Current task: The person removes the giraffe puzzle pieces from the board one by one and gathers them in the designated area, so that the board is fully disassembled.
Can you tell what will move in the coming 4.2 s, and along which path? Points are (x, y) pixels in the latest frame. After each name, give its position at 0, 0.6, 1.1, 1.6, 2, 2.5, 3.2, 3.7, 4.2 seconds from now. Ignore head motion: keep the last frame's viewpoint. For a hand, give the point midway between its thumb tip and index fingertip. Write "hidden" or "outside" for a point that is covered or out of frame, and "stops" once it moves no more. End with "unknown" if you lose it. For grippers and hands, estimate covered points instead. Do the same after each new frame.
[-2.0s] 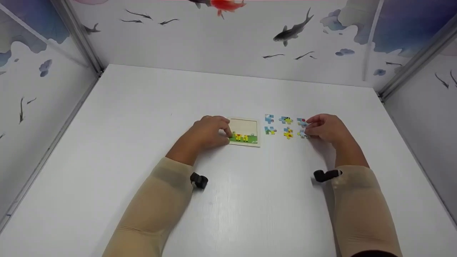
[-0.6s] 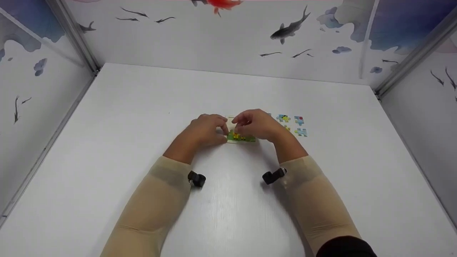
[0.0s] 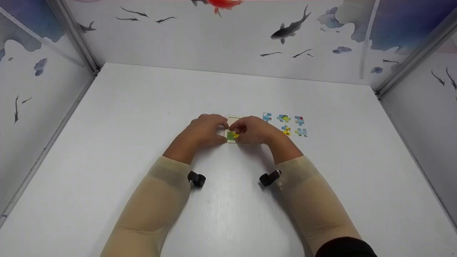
green corner puzzle piece with yellow patch: (231, 136) (232, 135) (233, 135) (250, 133) (268, 136) (270, 142) stops
right hand: (237, 136) (239, 137) (239, 132) (257, 129) (274, 135) (277, 139) (261, 128) (248, 133) (247, 139)

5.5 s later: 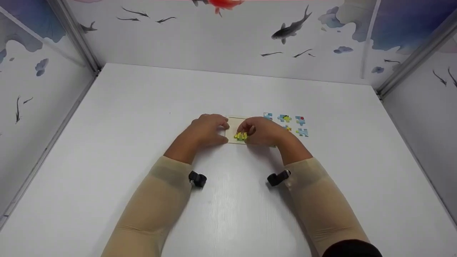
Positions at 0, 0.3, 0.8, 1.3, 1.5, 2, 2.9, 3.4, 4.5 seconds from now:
yellow and green giraffe legs puzzle piece: (241, 136) (242, 136) (256, 129) (286, 141) (287, 144) stops
right hand: (246, 138) (247, 135) (263, 127) (291, 136) (291, 139) (292, 137) (253, 131) (254, 138) (257, 133)

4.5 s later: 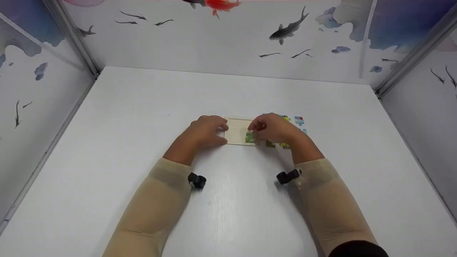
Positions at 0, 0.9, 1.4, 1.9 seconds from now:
green corner puzzle piece: (250, 137) (303, 142) (304, 144) (304, 146)
right hand: (256, 134) (306, 138) (307, 141) (306, 135)

